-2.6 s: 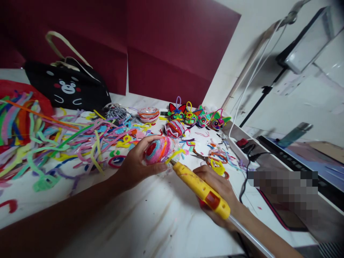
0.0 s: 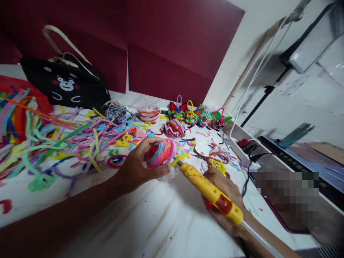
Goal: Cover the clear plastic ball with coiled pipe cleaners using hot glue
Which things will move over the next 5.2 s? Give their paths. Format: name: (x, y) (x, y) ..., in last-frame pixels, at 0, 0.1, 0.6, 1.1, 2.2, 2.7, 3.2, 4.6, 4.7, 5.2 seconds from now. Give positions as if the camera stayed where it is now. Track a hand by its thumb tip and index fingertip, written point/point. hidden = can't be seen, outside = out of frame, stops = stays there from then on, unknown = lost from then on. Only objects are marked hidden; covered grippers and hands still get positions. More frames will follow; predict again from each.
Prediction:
yellow hot glue gun: (213, 193) (214, 193) (215, 191) (214, 193) (214, 197) (214, 198) (214, 197) (215, 195) (215, 195) (210, 202)
right hand: (201, 192)/(202, 191) (203, 188)/(201, 189) (206, 187)/(204, 189) (204, 189)/(202, 190) (204, 188)/(203, 194) (204, 192)/(203, 196) (204, 188)/(205, 197) (206, 187)/(205, 194) (205, 187)/(204, 194) (200, 195)/(200, 199)

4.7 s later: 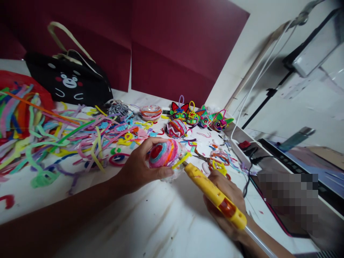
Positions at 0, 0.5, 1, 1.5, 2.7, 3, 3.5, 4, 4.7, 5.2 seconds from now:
plastic ball wrapped in colorful pipe cleaners: (164, 156) (164, 155) (166, 156) (161, 150) (170, 161) (171, 163) (171, 165) (171, 167) (173, 173) (174, 177)
yellow hot glue gun: (217, 196) (213, 203) (216, 194) (204, 173) (190, 193) stops
left hand: (174, 171)/(168, 144) (172, 170)/(167, 143) (173, 170)/(168, 144) (169, 157)/(162, 140) (176, 181)/(174, 151) (177, 183)/(176, 154) (175, 184)/(178, 155) (172, 186)/(178, 158) (173, 189)/(182, 162) (171, 193)/(183, 165)
right hand: (208, 188)/(206, 195) (202, 196)/(202, 200) (207, 185)/(208, 192) (203, 177)/(202, 175) (190, 170)/(193, 163) (192, 173)/(192, 174) (192, 170)/(192, 171) (190, 170)/(189, 172) (187, 176)/(189, 174) (187, 185)/(189, 163)

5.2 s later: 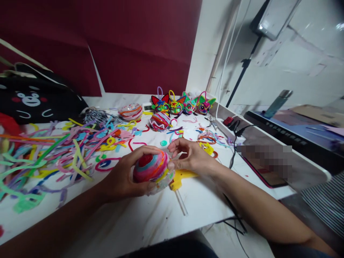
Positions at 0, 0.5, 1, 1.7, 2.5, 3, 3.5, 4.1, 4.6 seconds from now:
plastic ball wrapped in colorful pipe cleaners: (154, 168) (154, 169) (156, 153) (151, 156) stops
left hand: (155, 183)/(161, 155) (153, 188)/(155, 146) (152, 163)/(148, 142) (156, 167)/(147, 139) (156, 167)/(148, 140) (154, 166)/(146, 140) (153, 167)/(147, 140) (152, 166)/(145, 138) (151, 164)/(146, 139)
right hand: (165, 172)/(170, 152) (168, 176)/(161, 148) (163, 163)/(170, 137) (156, 173)/(165, 143) (168, 162)/(167, 165) (166, 164)/(163, 160) (167, 163)/(169, 163) (165, 158)/(168, 159) (165, 159)/(170, 160)

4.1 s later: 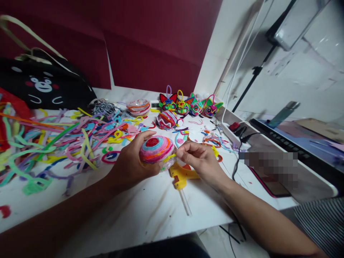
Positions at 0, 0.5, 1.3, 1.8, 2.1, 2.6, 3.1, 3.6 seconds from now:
right hand: (176, 155)/(177, 157) (176, 156)/(180, 158) (173, 163)/(177, 165) (177, 157)/(178, 162) (176, 158)/(176, 161) (174, 156)/(177, 160) (174, 156)/(176, 159) (171, 157)/(178, 157)

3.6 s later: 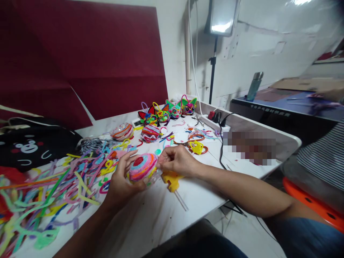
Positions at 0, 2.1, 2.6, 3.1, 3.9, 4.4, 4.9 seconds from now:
plastic ball wrapped in colorful pipe cleaners: (144, 169) (158, 152) (156, 155) (156, 153) (150, 161) (147, 166) (144, 162)
right hand: (154, 169)/(161, 166) (163, 159)/(162, 132) (163, 162)/(160, 134) (164, 153)/(163, 132) (156, 168)/(159, 142) (154, 162)/(154, 150) (165, 170)/(165, 165)

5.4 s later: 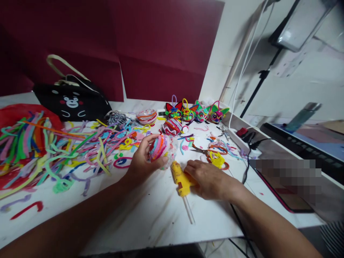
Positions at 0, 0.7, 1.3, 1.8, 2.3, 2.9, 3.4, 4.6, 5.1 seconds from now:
plastic ball wrapped in colorful pipe cleaners: (162, 149) (155, 143) (156, 144) stops
yellow hot glue gun: (182, 180) (201, 159) (204, 157) (203, 158) (199, 163) stops
left hand: (168, 157)/(158, 137) (163, 152)/(150, 131) stops
right hand: (191, 187)/(186, 179) (196, 170)/(194, 172) (198, 169)/(194, 159) (197, 171)/(196, 170) (198, 172)/(201, 172) stops

